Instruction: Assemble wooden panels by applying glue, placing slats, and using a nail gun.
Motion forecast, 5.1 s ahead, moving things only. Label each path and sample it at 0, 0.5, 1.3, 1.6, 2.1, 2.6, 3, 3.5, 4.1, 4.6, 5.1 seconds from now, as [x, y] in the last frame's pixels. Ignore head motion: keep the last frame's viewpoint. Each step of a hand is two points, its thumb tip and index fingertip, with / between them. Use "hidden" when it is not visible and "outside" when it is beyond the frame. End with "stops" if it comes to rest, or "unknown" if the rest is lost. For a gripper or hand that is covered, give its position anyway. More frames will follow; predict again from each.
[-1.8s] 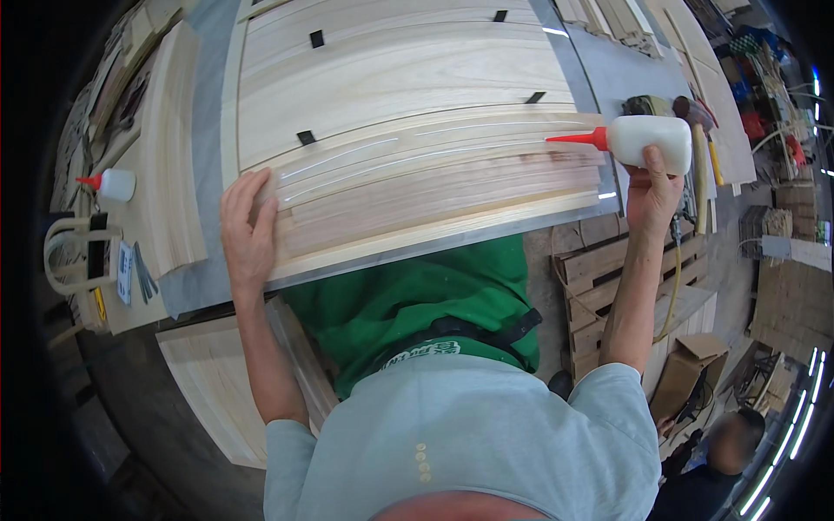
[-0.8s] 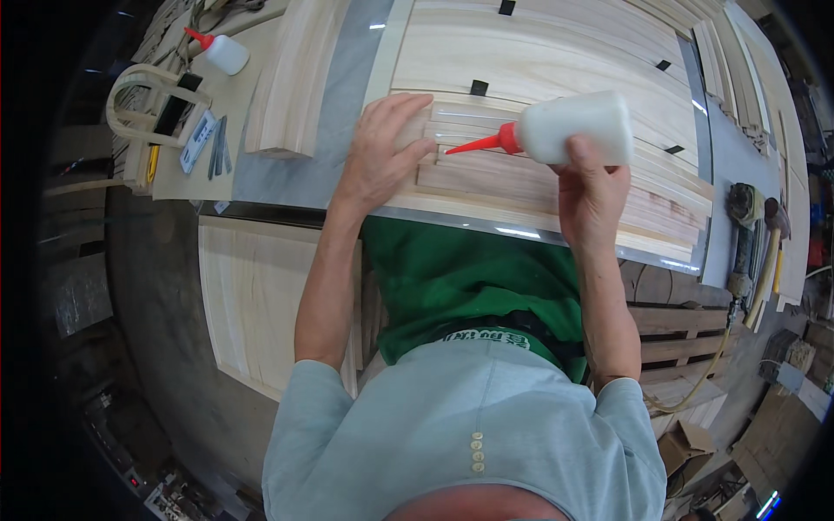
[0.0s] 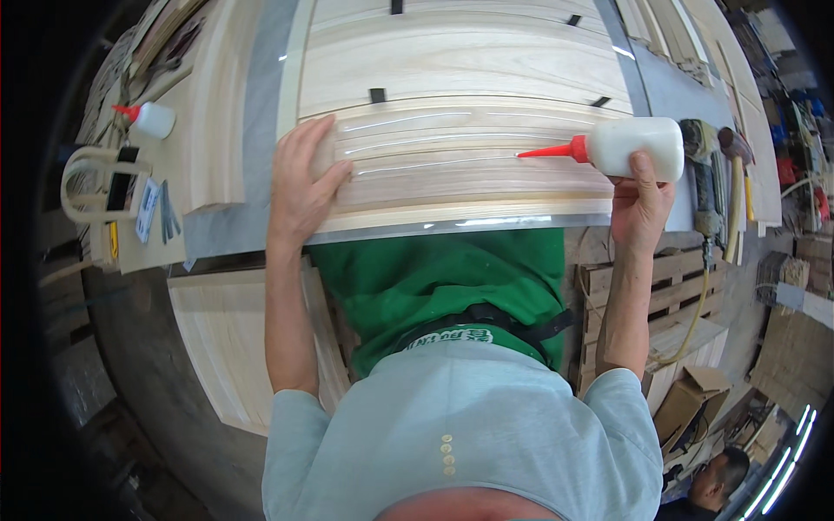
white glue bottle with red nozzle: [629, 148] [722, 197] [444, 135] [534, 137] [696, 192] [746, 216] [753, 112] [684, 88] stops
thin pale wooden slat: [472, 116] [472, 116] [472, 116] [472, 116] [472, 116] [472, 116] [472, 116] [472, 116] [510, 117] [433, 79] [357, 116]
left hand: [345, 166]/[332, 120] [337, 167]/[327, 120] [333, 187]/[326, 140] [335, 188]/[327, 142] [328, 190]/[324, 141] unknown
right hand: [639, 155]/[640, 133] [729, 200]/[732, 187] [448, 141]/[460, 111] [536, 145]/[544, 118] [699, 196]/[705, 180] [756, 227]/[756, 207] [748, 108]/[754, 95] [681, 75]/[676, 61] [671, 137]/[668, 132] outside outside

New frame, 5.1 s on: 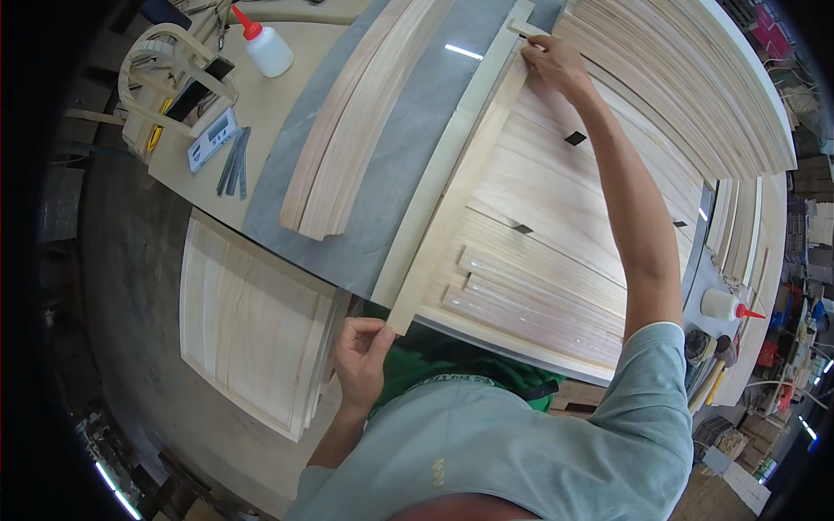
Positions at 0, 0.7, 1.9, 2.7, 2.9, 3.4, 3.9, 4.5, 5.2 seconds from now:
pneumatic nail gun: [697, 354] [697, 354] [689, 356] [617, 47] [589, 45] [637, 71] [656, 318] [536, 348] [473, 321]
thin pale wooden slat: [463, 176] [462, 164] [431, 166] [463, 184] [463, 189] [457, 186] [463, 190] [452, 199] [457, 189]
left hand: [387, 328]/[382, 326] [421, 251]/[419, 230] [493, 79]/[491, 66] [510, 91]/[496, 71] [509, 97]/[495, 64] [510, 94]/[498, 57] [407, 300]/[434, 274] [396, 286]/[425, 277] [397, 294]/[432, 271]
right hand: [523, 48]/[531, 42] [515, 45]/[526, 38] [683, 362]/[702, 356] [601, 39]/[608, 47] [572, 34]/[578, 40] [628, 57]/[637, 66] [652, 340]/[653, 332] [520, 383]/[527, 366] [468, 363]/[478, 336]

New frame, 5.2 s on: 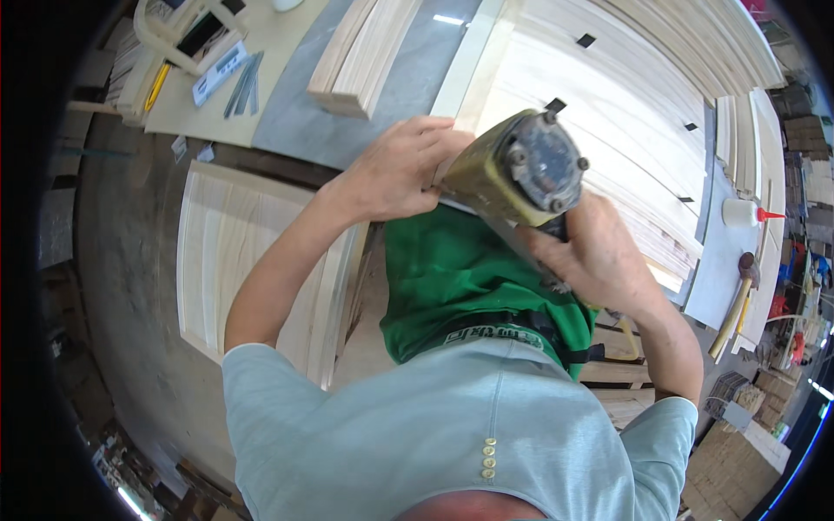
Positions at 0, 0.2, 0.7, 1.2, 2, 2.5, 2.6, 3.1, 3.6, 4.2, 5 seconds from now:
pneumatic nail gun: [524, 189] [569, 179] [620, 8] outside [571, 19] [555, 47] [558, 45] [537, 96] [699, 188] [721, 262] [715, 269]
thin pale wooden slat: [495, 49] [495, 52] [496, 50] [495, 57] [491, 60] [491, 50] [492, 48] [479, 57] stops
left hand: [430, 183]/[471, 144] [426, 184]/[461, 142] [425, 193]/[454, 163] [426, 194]/[453, 163] [427, 190]/[453, 159] [429, 189]/[456, 158] [427, 188]/[453, 159] [430, 184]/[429, 149] [421, 183]/[425, 146] [409, 182]/[431, 132] [461, 215]/[474, 177]
right hand: [529, 228]/[535, 198] [571, 217]/[571, 191] outside outside [562, 12]/[568, 17] [549, 51]/[557, 49] [550, 58]/[557, 54] [538, 123]/[543, 110] [703, 230]/[703, 217] [711, 279]/[722, 275] [681, 287]/[683, 278]

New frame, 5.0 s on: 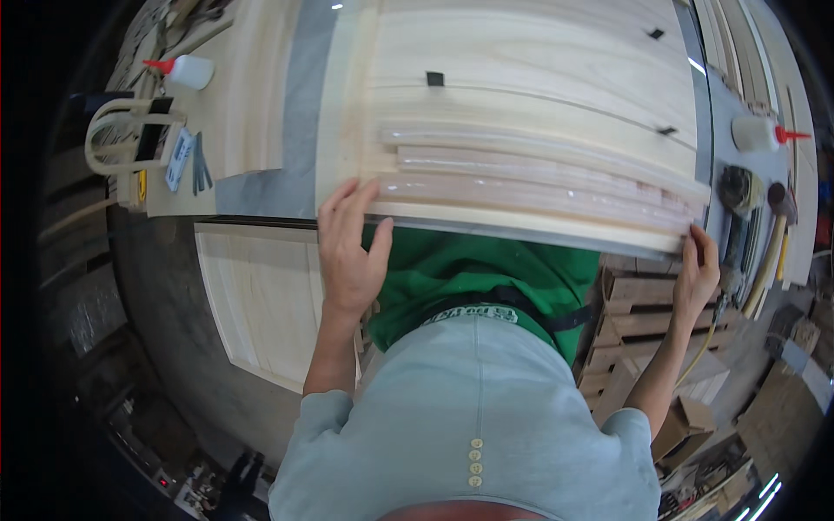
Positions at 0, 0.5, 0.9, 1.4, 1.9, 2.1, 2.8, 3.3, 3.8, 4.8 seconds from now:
pneumatic nail gun: [736, 211] [736, 211] hidden hidden hidden hidden hidden [734, 212] [759, 77] outside
thin pinkish wooden slat: [541, 201] outside outside outside outside outside outside outside outside outside
left hand: [380, 226]/[373, 189] [353, 2]/outside outside outside outside outside outside outside unknown
right hand: [691, 240]/[694, 226] [749, 111]/[743, 102] [688, 8]/[684, 10] [668, 3]/[665, 6] [656, 1]/[656, 2] outside [676, 9]/[681, 5] [722, 226]/[744, 215] [758, 75]/[757, 86] outside

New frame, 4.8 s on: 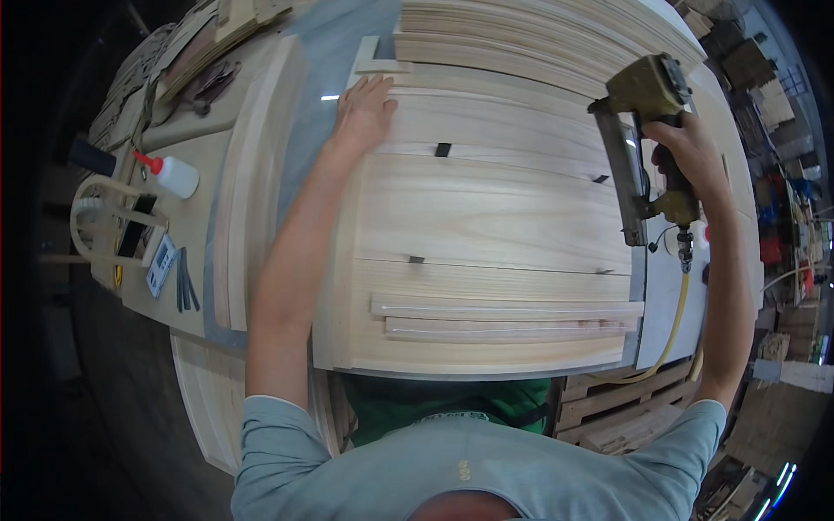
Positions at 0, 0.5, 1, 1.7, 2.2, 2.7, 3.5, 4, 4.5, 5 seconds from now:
pneumatic nail gun: [648, 128] [454, 58] [519, 72] [655, 133] [715, 296] [683, 309] stops
thin pinkish wooden slat: [495, 94] [464, 84] [466, 87] [486, 91] [513, 101] hidden hidden hidden hidden hidden
thin red-streaked wooden slat: [508, 331] [508, 331] [508, 331] [508, 331] [508, 331] [508, 331] [496, 329] [485, 353] stops
left hand: [392, 105]/[389, 79] [384, 104]/[390, 82] [383, 100]/[390, 80] [379, 98]/[383, 79] [341, 165]/[337, 136] [354, 330]/[347, 300] [356, 356]/[350, 330] [354, 364]/[353, 345] [348, 366]/[353, 346] [560, 372]/[581, 357]
right hand: [647, 126]/[649, 131] [439, 58]/[451, 61] [499, 64]/[511, 72] [651, 123]/[655, 134] [703, 311]/[714, 297] [677, 321]/[697, 310] [647, 333]/[646, 322] [634, 332]/[629, 328] [628, 334]/[623, 331] [615, 338]/[611, 335]

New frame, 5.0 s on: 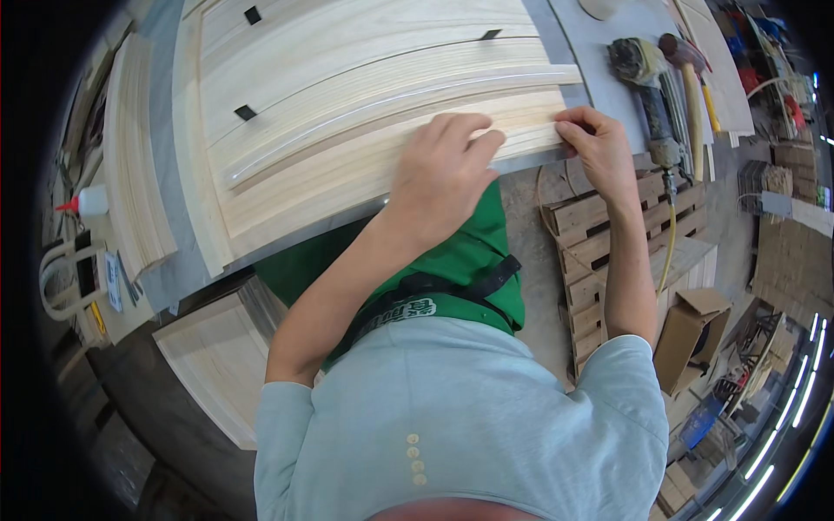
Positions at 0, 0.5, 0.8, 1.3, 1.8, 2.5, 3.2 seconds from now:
pneumatic nail gun: [648, 85] [648, 85] [640, 81] [704, 119] [636, 166] [653, 206] [263, 221]
thin red-streaked wooden slat: [380, 180] [400, 180] [400, 179] [389, 183] [386, 181] [347, 197] [334, 193]
left hand: [485, 175]/[499, 140] [522, 156]/[530, 142] [523, 156]/[529, 145] [527, 152]/[529, 139] [524, 154]/[529, 136] [438, 181]/[443, 148] [254, 245]/[243, 226]
right hand: [559, 122]/[555, 122] [608, 105]/[602, 99] [641, 87]/[656, 75] [697, 123]/[700, 129] [637, 190]/[643, 186] [646, 223]/[650, 211] [286, 260]/[299, 226]

